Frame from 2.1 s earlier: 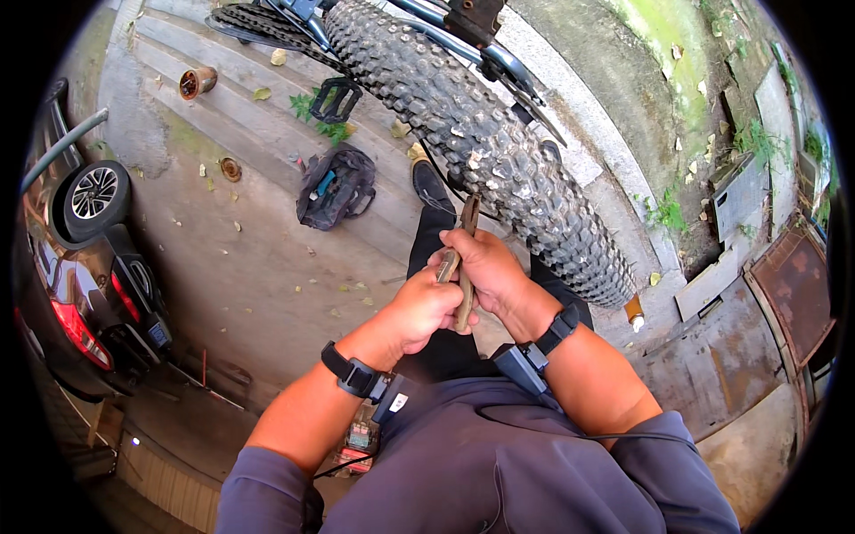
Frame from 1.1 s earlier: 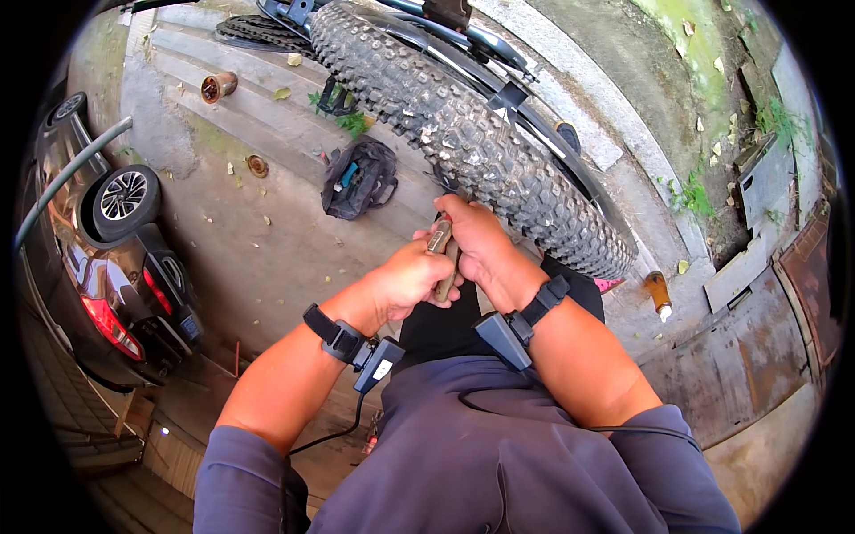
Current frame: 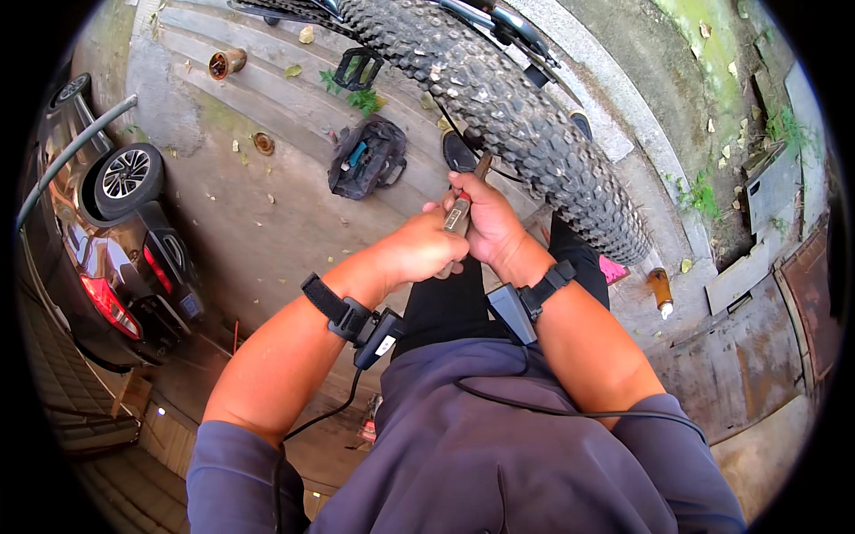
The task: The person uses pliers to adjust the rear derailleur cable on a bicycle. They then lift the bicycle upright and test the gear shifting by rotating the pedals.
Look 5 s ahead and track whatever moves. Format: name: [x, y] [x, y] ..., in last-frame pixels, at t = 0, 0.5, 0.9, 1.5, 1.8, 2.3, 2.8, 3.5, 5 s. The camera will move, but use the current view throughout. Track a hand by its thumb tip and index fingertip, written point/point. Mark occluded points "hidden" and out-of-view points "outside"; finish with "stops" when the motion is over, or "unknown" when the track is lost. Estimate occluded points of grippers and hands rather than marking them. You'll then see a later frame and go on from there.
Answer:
pliers with worn tan and red handles: [464, 208] [474, 217] [479, 218] [476, 215] [477, 215] [482, 214] [488, 213] [486, 216] [479, 214]
left hand: [460, 250]/[466, 231] [463, 254]/[495, 236] [465, 256]/[506, 243] [453, 252]/[506, 243] [448, 247]/[506, 239] [446, 245]/[512, 230] [463, 248]/[519, 228] [474, 250]/[510, 233] [468, 256]/[490, 248]
right hand: [452, 172]/[454, 190] [465, 178]/[468, 198] [469, 183]/[470, 206] [464, 180]/[464, 207] [465, 182]/[463, 210] [479, 185]/[469, 204] [486, 183]/[476, 201] [468, 192]/[471, 218] [464, 183]/[460, 197]

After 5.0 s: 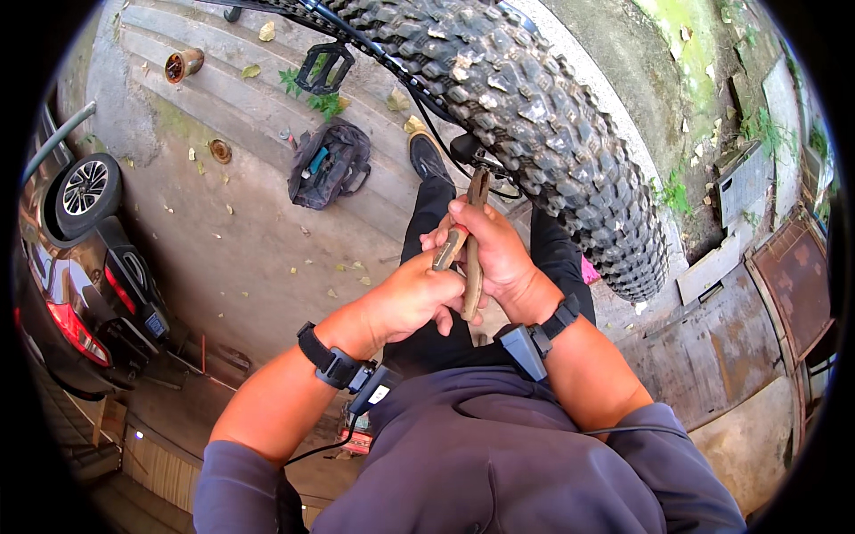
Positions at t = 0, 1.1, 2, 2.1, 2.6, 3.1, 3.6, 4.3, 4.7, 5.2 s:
pliers with worn tan and red handles: [468, 238] [477, 243] [483, 242] [485, 242] [483, 240] [481, 236] [476, 234] [467, 241] [449, 261] [431, 254]
left hand: [458, 285]/[478, 273] [456, 298]/[516, 261] [454, 294]/[523, 258] [455, 293]/[523, 258] [449, 291]/[523, 257] [451, 289]/[519, 262] [457, 287]/[502, 271] [450, 289]/[486, 280] [441, 288]/[472, 294] [436, 276]/[450, 281]
right hand: [450, 203]/[446, 218] [471, 217]/[460, 224] [474, 216]/[472, 225] [474, 217]/[473, 226] [474, 215]/[473, 226] [468, 219]/[472, 233] [459, 214]/[462, 232] [451, 225]/[448, 251] [444, 217]/[437, 232] [432, 202]/[421, 205]

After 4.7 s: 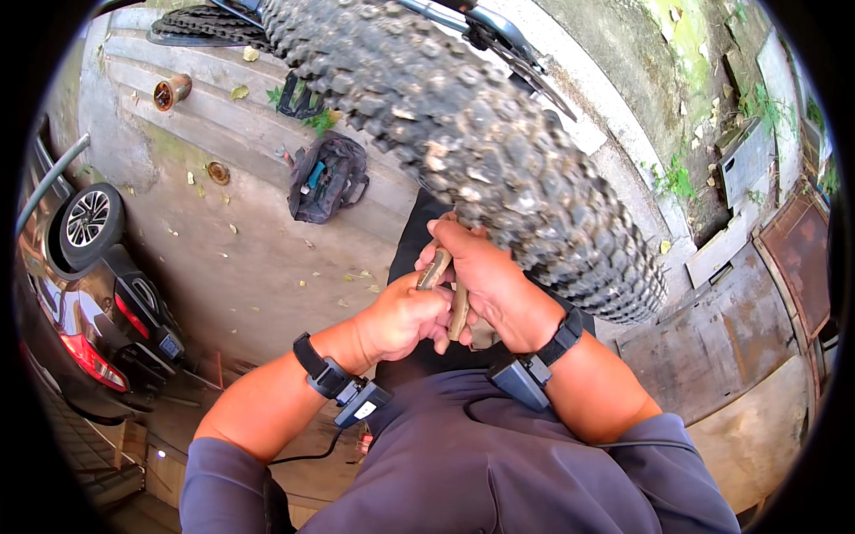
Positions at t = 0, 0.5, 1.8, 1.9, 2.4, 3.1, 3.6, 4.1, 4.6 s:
pliers with worn tan and red handles: [448, 278] [429, 273] [562, 299] [564, 299] [547, 224] [539, 211] stops
left hand: [441, 306]/[472, 308] [435, 295]/[450, 297] [471, 187]/[464, 198] [473, 186]/[468, 199] [482, 195]/[477, 204] [482, 197]/[476, 200] [477, 197]/[471, 199] [447, 178]/[443, 171] [424, 124]/[425, 129]
right hand: [439, 234]/[434, 249] [425, 221]/[416, 223] [545, 298]/[542, 294] [546, 297]/[543, 293] [526, 229]/[533, 210] [517, 202]/[519, 193] [522, 194]/[519, 188] [522, 194]/[521, 185] [524, 191]/[532, 174]

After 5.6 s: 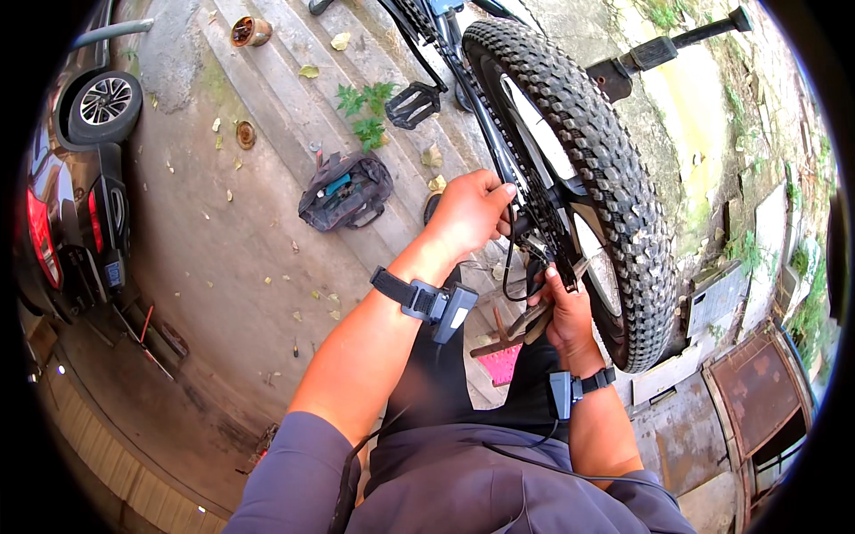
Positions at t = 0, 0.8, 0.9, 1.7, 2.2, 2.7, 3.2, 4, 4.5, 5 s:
pliers with worn tan and red handles: [553, 299] [551, 306] [551, 306] [546, 312] [545, 314] [548, 316] [550, 320] [543, 311] stops
black derailleur cable: [510, 243] [491, 227] [490, 228] [491, 239] [494, 248] [524, 240] [524, 244] [506, 221] [503, 216] [508, 230]
left hand: [512, 187]/[506, 203] [495, 222]/[490, 215] [492, 234]/[488, 227] [489, 259]/[488, 249] [496, 270]/[499, 271] [541, 275]/[538, 281] [535, 277]/[531, 280] [502, 234]/[512, 236] [499, 214]/[496, 217] [506, 199]/[492, 203]

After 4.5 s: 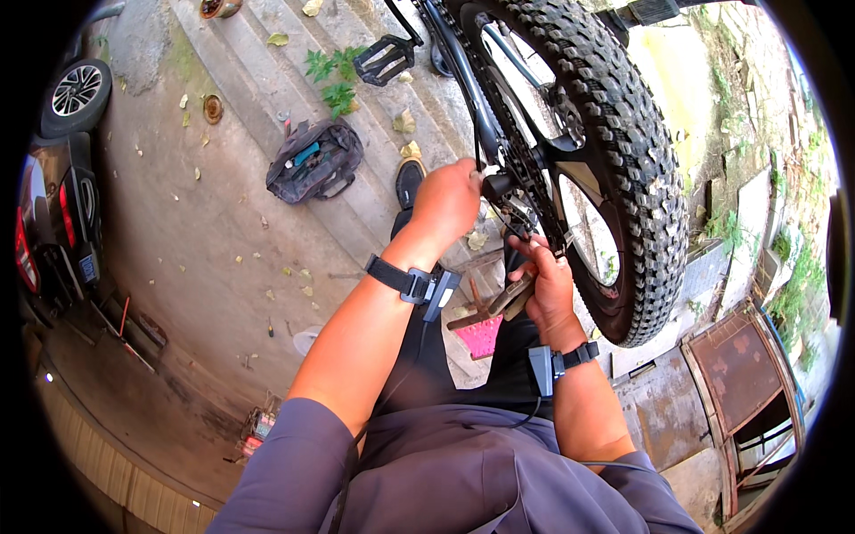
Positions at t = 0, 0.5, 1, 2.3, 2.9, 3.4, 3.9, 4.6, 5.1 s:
pliers with worn tan and red handles: [529, 279] [529, 279] [526, 278] [525, 277] [521, 281] [532, 279] [535, 272] [543, 288] [547, 302]
black derailleur cable: [481, 180] [487, 194] [490, 195] [479, 158] [476, 184] [476, 184] [475, 195] stops
left hand: [477, 177]/[473, 180] [484, 159]/[470, 163] [487, 160]/[470, 162] [458, 65]/[457, 66] [450, 100]/[453, 101] [488, 237]/[484, 234] [513, 246]/[514, 244] [529, 227]/[520, 229] [527, 222]/[522, 228]
right hand: [535, 239]/[530, 238] [532, 239]/[527, 241] [535, 236]/[531, 238] [539, 234]/[530, 236] [535, 237]/[514, 235] [535, 244]/[525, 240] [524, 241]/[522, 237] [534, 263]/[530, 258] [533, 284]/[527, 277]

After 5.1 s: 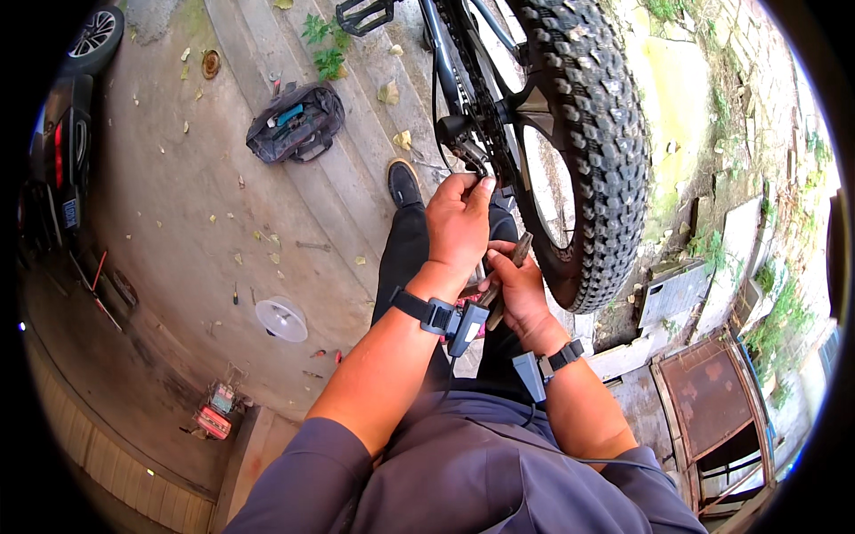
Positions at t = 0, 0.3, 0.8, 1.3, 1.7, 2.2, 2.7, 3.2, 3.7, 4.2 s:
pliers with worn tan and red handles: [505, 276] [502, 273] [505, 248] [510, 220] stops
right hand: [491, 254]/[486, 247] [486, 256]/[480, 248] [484, 230]/[480, 216] [488, 204]/[486, 188] [489, 205]/[481, 198] stops

